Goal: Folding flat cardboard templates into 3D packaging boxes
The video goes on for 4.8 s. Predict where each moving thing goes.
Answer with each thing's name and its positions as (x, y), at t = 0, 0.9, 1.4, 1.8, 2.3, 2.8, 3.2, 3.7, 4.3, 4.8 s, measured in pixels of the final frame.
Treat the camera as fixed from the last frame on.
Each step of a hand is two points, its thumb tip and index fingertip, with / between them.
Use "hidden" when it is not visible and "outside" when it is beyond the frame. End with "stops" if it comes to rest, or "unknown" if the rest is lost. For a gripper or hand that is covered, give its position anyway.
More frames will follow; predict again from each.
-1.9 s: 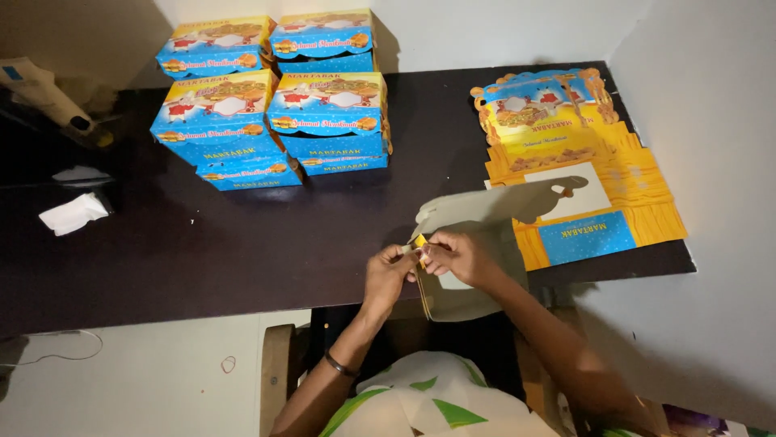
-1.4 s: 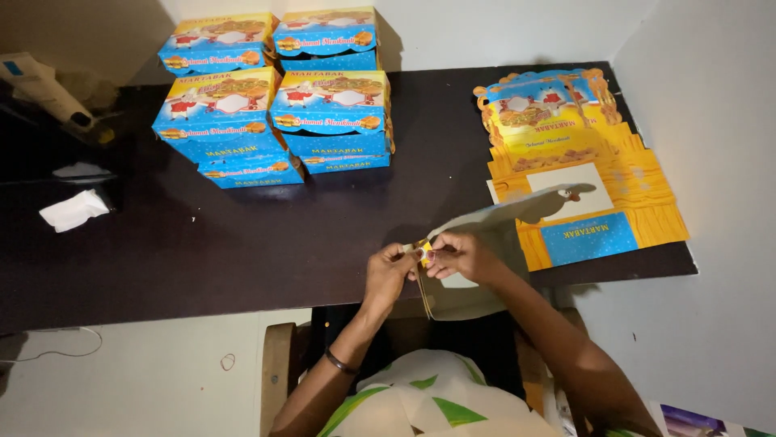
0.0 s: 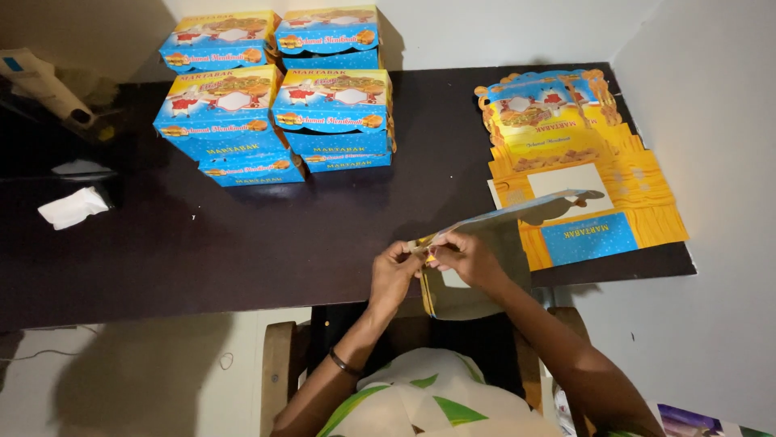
left hand: (426, 255)/(425, 256) (424, 255)/(422, 258) (423, 255)/(421, 258) (420, 254)/(420, 256) (421, 260)/(420, 260) (422, 259)/(419, 264) (424, 256)/(422, 263) (426, 258)/(427, 260) (420, 269)/(423, 268) (412, 268)/(421, 272)
right hand: (433, 252)/(432, 245) (435, 252)/(432, 253) (436, 253)/(437, 255) (433, 255)/(446, 262) (430, 256)/(441, 263) (430, 257)/(428, 258) (430, 254)/(429, 257) (436, 256)/(438, 259) (445, 268)/(441, 275) (432, 251)/(428, 249)

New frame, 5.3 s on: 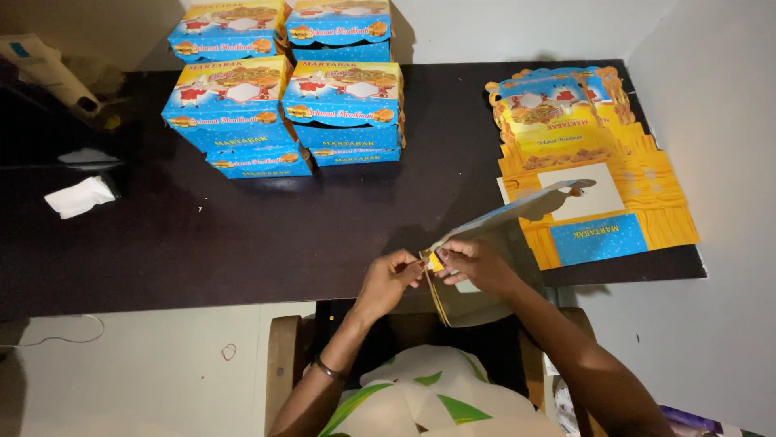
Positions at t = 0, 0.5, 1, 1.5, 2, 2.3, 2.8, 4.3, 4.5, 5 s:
yellow and blue martabak box: (492, 257) (492, 256) (493, 250) (491, 249) (488, 248) (490, 248) (488, 246) (459, 264) (453, 270) (448, 269)
left hand: (420, 267)/(422, 268) (424, 267)/(432, 266) (435, 267)/(437, 269) (428, 268)/(431, 269) (426, 268)/(432, 268) (430, 268)/(434, 268) (433, 262)/(422, 263) (396, 247)/(405, 243) (392, 262)/(398, 263) (379, 274)/(398, 259)
right hand: (440, 254)/(433, 254) (433, 265)/(432, 258) (432, 267)/(431, 262) (433, 261)/(433, 262) (432, 262)/(432, 259) (435, 264)/(434, 260) (448, 270)/(435, 262) (519, 280)/(511, 257) (507, 292)/(500, 273) (502, 294)/(495, 277)

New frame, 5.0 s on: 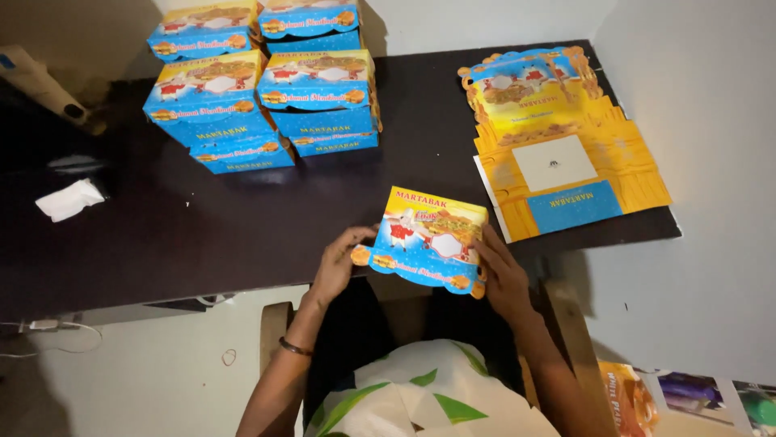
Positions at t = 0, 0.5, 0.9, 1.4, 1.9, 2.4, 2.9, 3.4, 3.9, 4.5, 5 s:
left hand: (362, 249)/(379, 232) (386, 266)/(388, 231) (390, 270)/(390, 237) (386, 265)/(388, 238) (415, 286)/(413, 250) (410, 277)/(421, 252) (421, 290)/(421, 252) (410, 267)/(420, 252) (388, 269)/(407, 252) (388, 267)/(382, 255) (375, 260)/(382, 246)
right hand: (482, 260)/(473, 243) (488, 258)/(475, 240) (498, 269)/(476, 239) (473, 287)/(474, 237) (463, 283)/(475, 239) (471, 276)/(450, 261) (470, 278)/(457, 258) (468, 277)/(459, 261) (476, 276)/(460, 259) (475, 271)/(470, 244) (478, 272)/(467, 246)

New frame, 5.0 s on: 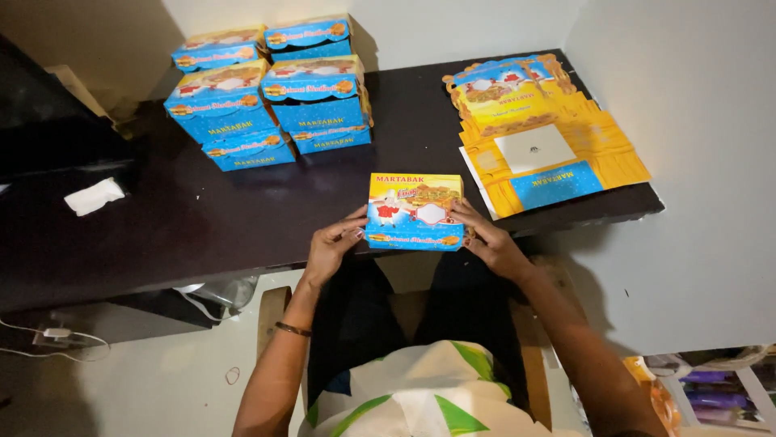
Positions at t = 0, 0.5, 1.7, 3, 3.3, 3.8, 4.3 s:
yellow and blue martabak box: (415, 211) (404, 202) (383, 206) (393, 203) (391, 201) stops
left hand: (364, 235)/(370, 221) (349, 219)/(331, 199) (406, 253)/(399, 252) (415, 258)/(412, 256) (412, 258)/(408, 258) (407, 255)/(405, 255) (405, 252)/(404, 253)
right hand: (460, 239)/(449, 215) (436, 241)/(440, 209) (435, 247)/(425, 241) (426, 254)/(421, 251) (425, 254)/(418, 248) (421, 248)/(415, 245) (417, 245)/(417, 241)

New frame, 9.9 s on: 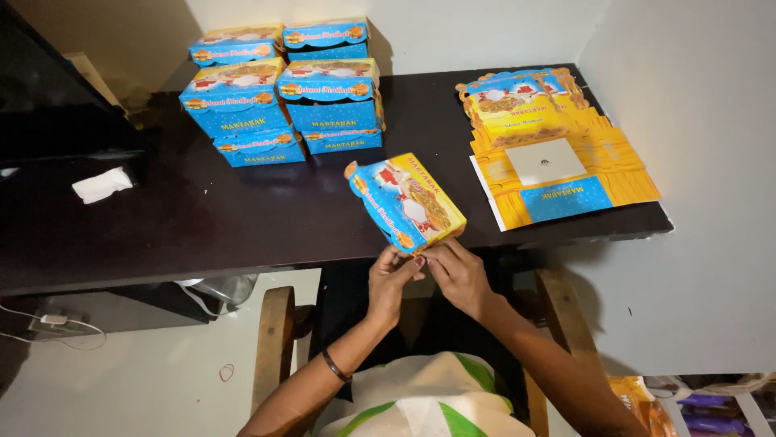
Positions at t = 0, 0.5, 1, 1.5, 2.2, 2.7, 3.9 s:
left hand: (420, 261)/(414, 247) (410, 254)/(407, 257) (405, 254)/(404, 258) (370, 206)/(372, 202) (378, 195)/(375, 175) (381, 226)/(371, 196) (382, 237)/(386, 231)
right hand: (429, 255)/(421, 252) (448, 238)/(442, 233) (449, 240)/(436, 218) (448, 238)/(438, 219) (450, 222)/(437, 205) (427, 229)/(420, 203) (452, 216)/(437, 201)

